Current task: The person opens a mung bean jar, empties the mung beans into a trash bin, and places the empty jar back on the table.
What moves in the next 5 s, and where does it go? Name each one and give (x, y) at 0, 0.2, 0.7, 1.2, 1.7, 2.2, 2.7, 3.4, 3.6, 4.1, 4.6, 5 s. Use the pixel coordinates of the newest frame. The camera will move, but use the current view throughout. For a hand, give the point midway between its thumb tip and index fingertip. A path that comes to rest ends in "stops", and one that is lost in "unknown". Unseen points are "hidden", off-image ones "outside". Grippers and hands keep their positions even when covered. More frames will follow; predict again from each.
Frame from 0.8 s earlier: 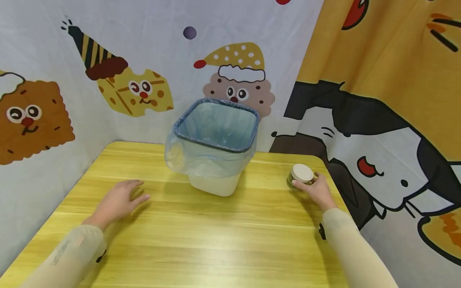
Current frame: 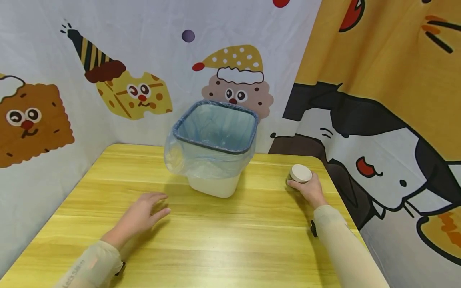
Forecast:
small clear glass jar: (297, 181) (297, 181) (298, 181) (298, 184) (288, 190) (276, 196) (262, 203) (241, 217) (240, 218) (237, 220) stops
round white jar lid: (301, 173) (301, 173) (302, 173) (302, 176) (292, 182) (280, 188) (262, 194) (239, 204) (235, 207) stops
green mung beans: (291, 184) (291, 184) (292, 184) (293, 188) (283, 191) (272, 199) (259, 208) (240, 222) (241, 224) hidden hidden hidden
left hand: (169, 203) (170, 203) (170, 204) (171, 203) (173, 204) (179, 206) (190, 208) (229, 205) (234, 206) (238, 213) stops

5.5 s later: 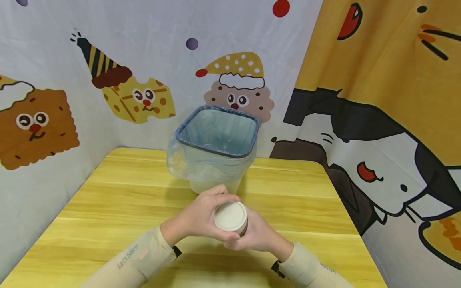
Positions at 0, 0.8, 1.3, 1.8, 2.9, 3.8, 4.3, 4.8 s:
small clear glass jar: (233, 225) (233, 218) (231, 222) (233, 211) (233, 217) (231, 224) stops
round white jar lid: (230, 217) (229, 205) (230, 205) (230, 198) (230, 204) (228, 211) stops
green mung beans: hidden hidden (230, 229) (235, 217) (233, 223) (230, 231) stops
left hand: (241, 222) (239, 206) (234, 205) (234, 199) (231, 200) (226, 203) (228, 208) (232, 209)
right hand: (224, 226) (224, 216) (229, 219) (227, 208) (226, 214) (226, 221) stops

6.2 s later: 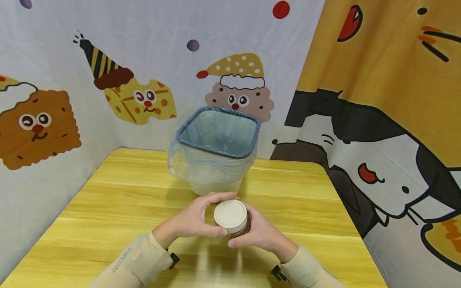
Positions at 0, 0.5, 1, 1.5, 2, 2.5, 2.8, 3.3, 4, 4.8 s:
small clear glass jar: (233, 225) (233, 223) (234, 222) (238, 219) (243, 219) (252, 215) (261, 211) (265, 211) (268, 209) (283, 180)
round white jar lid: (230, 214) (229, 212) (227, 208) (214, 205) (200, 204) (174, 196) (155, 192) (146, 192) (149, 198) hidden
green mung beans: (235, 232) (236, 230) (236, 227) (238, 218) (242, 217) (252, 213) (261, 210) (265, 210) (267, 209) (282, 179)
left hand: (233, 214) (234, 214) (232, 210) (219, 206) (205, 204) (178, 195) (158, 190) (149, 191) (151, 195) (205, 157)
right hand: (227, 223) (227, 223) (228, 221) (234, 222) (239, 221) (248, 216) (257, 212) (262, 213) (264, 211) (279, 180)

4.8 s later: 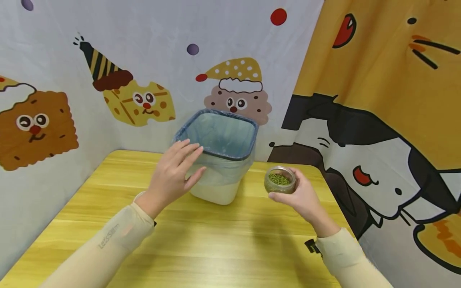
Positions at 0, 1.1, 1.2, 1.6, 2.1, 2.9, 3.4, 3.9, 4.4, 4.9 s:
small clear glass jar: (280, 182) (260, 109) (260, 108) (257, 105) (255, 107) (254, 107) (254, 108) (252, 109) stops
green mung beans: (279, 180) (256, 112) (255, 111) (253, 108) (248, 113) (249, 113) (250, 113) (248, 115) stops
left hand: (205, 158) (211, 151) (211, 151) (211, 151) (211, 151) (211, 151) stops
right hand: (277, 181) (263, 111) (262, 109) (258, 107) (256, 107) (255, 107) (255, 108) stops

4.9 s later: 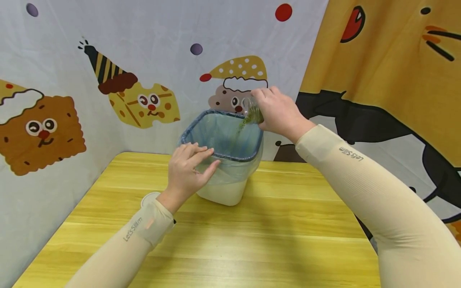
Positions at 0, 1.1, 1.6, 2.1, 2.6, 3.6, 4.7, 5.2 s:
small clear glass jar: (254, 110) (253, 110) (250, 112) (249, 113) (248, 112) (242, 112) (239, 121) (282, 118)
green mung beans: (251, 117) (251, 119) (249, 121) (247, 124) (246, 126) hidden hidden hidden
right hand: (257, 109) (256, 110) (253, 111) (251, 113) (246, 105) (237, 113) (236, 125) (280, 120)

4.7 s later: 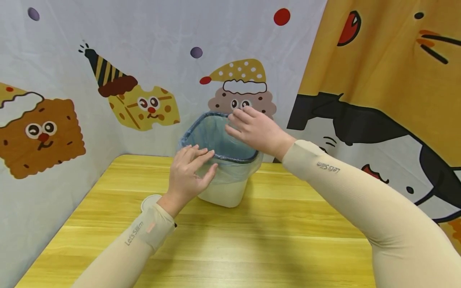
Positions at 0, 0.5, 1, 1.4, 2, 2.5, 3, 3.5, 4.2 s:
small clear glass jar: (239, 122) (281, 120) (291, 198) (271, 222) (256, 224) stops
right hand: (236, 127) (280, 122) (289, 199) (269, 223) (254, 226) stops

